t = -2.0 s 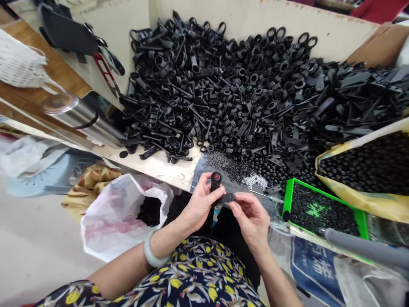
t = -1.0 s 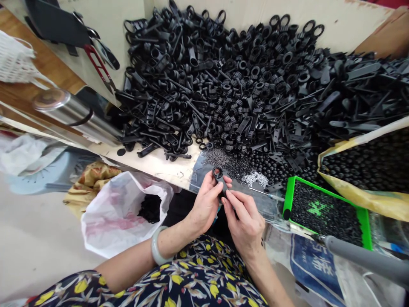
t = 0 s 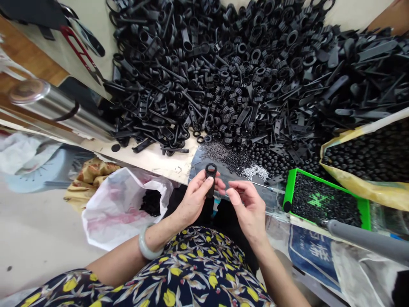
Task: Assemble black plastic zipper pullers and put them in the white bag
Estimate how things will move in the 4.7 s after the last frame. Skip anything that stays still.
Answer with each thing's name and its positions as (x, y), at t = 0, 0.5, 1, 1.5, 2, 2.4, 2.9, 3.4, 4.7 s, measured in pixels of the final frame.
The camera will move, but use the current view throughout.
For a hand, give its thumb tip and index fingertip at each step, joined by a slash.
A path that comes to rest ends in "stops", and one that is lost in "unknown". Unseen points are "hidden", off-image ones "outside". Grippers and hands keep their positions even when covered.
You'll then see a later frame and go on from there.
black plastic ring-ended zipper puller: (210, 179) (208, 183) (208, 189) (229, 179) (228, 179) (227, 179) (226, 179) (234, 179) (235, 181)
left hand: (215, 177)/(219, 175) (212, 184)/(214, 180) (206, 192)/(214, 182) (227, 184)/(236, 179) (263, 153)/(259, 160) (264, 154)/(259, 157) (233, 180)/(237, 173) (237, 182)/(238, 178) (237, 181)/(238, 179)
right hand: (228, 194)/(229, 186) (208, 194)/(209, 196) (222, 198)/(218, 192) (256, 171)/(253, 168) (262, 180)/(262, 182) (253, 177)/(255, 181) (251, 178)/(253, 182) (256, 178)/(255, 181) (242, 184)/(239, 182)

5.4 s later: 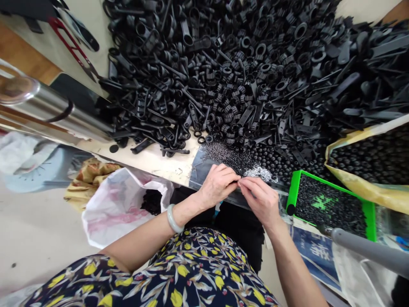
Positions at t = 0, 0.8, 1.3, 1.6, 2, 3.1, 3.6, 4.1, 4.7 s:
black plastic ring-ended zipper puller: (235, 182) (234, 182) (238, 181) (237, 181) (239, 182) (236, 182) (140, 202) hidden hidden
gray electric screwdriver: (374, 252) outside (319, 200) (307, 192) (306, 193) (347, 253) (364, 261) (380, 268) (380, 268)
black plastic ring-ended zipper puller: hidden hidden hidden hidden hidden hidden hidden (181, 151) (192, 152)
left hand: (240, 182)/(240, 181) (242, 185)/(239, 181) (241, 184)/(240, 180) (241, 184)/(239, 181) (241, 182)/(239, 184) (241, 187)/(236, 183) (147, 194)/(149, 182) (180, 154)/(184, 152) (192, 158)/(194, 160)
right hand: (243, 186)/(237, 183) (371, 229)/(389, 216) (281, 179)/(284, 178) (268, 174)/(275, 176) (262, 175)/(272, 176) (319, 234)/(316, 213) unknown

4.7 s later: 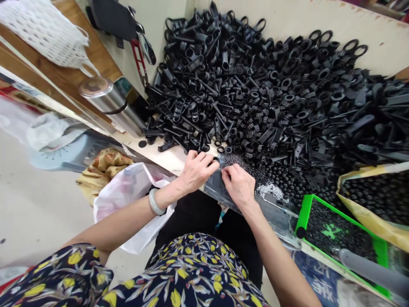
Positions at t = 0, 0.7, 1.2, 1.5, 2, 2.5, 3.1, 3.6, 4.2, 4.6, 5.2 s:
black plastic ring-ended zipper puller: (213, 159) (209, 166) (211, 168) (221, 181) (227, 195) (224, 203) (221, 178) (226, 173) (221, 176) (218, 169) (213, 174)
short black plastic piece with ring: hidden hidden (204, 153) (198, 162) stops
left hand: (212, 165)/(213, 167) (209, 170)/(214, 159) (214, 171)/(213, 163) (224, 185)/(226, 174) (238, 206)/(233, 200) (234, 214)/(232, 205) (228, 183)/(222, 184) (232, 177)/(226, 181) (235, 178)/(227, 183) (230, 170)/(226, 174) (227, 175)/(222, 179)
right hand: (224, 170)/(225, 174) (228, 175)/(222, 169) (234, 182)/(226, 175) (229, 178)/(226, 171) (236, 190)/(231, 185) (231, 201)/(223, 194) (247, 182)/(244, 181) (241, 182)/(236, 179) (235, 184)/(234, 183) (239, 180)/(239, 178) (241, 178)/(240, 180)

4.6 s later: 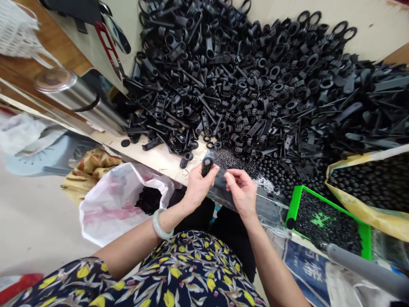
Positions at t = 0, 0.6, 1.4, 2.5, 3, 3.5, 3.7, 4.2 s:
black plastic ring-ended zipper puller: (206, 166) (201, 172) (217, 192) (230, 205) (222, 192) (224, 191) (223, 189) (226, 193)
left hand: (218, 167)/(215, 171) (215, 172)/(211, 176) (238, 197)/(229, 196) (252, 215)/(240, 213) (237, 191)/(229, 199) (240, 188)/(232, 195) (240, 187)/(231, 195) (232, 190)/(234, 195)
right hand: (229, 177)/(229, 174) (231, 174)/(231, 176) (239, 193)/(235, 192) (248, 217)/(243, 207) (239, 196)/(237, 190) (240, 192)/(238, 187) (240, 189)/(238, 185) (235, 198)/(233, 192)

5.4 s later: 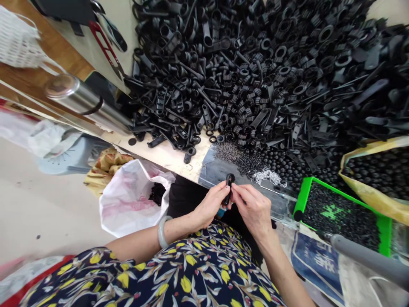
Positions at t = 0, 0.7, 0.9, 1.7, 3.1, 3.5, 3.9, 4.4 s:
left hand: (234, 186)/(233, 195) (234, 185)/(234, 194) (233, 184)/(234, 192) (230, 182)/(232, 190) (227, 180)/(229, 190) (227, 181)/(225, 192) (228, 182)/(226, 189) (229, 181)/(229, 188)
right hand: (235, 191)/(231, 186) (235, 188)/(231, 185) (234, 186)/(231, 186) (232, 183)/(231, 188) (231, 180)/(232, 184) (232, 186)/(230, 189) (231, 191)/(225, 189) (231, 182)/(230, 183)

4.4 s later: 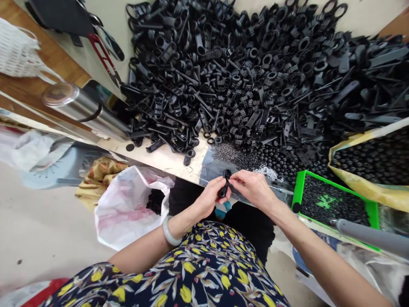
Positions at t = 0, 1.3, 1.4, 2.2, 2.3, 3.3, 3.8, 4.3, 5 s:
black plastic ring-ended zipper puller: (224, 183) (226, 178) (226, 177) (225, 182) (224, 182) (225, 180) (224, 182) (224, 182) (234, 182)
right hand: (232, 180)/(231, 182) (232, 178)/(231, 180) (231, 177)/(231, 180) (225, 182)/(229, 184) (224, 181)/(229, 184) (231, 179)/(231, 185) (225, 180)/(229, 184) (223, 181)/(229, 183) (314, 166)/(308, 164)

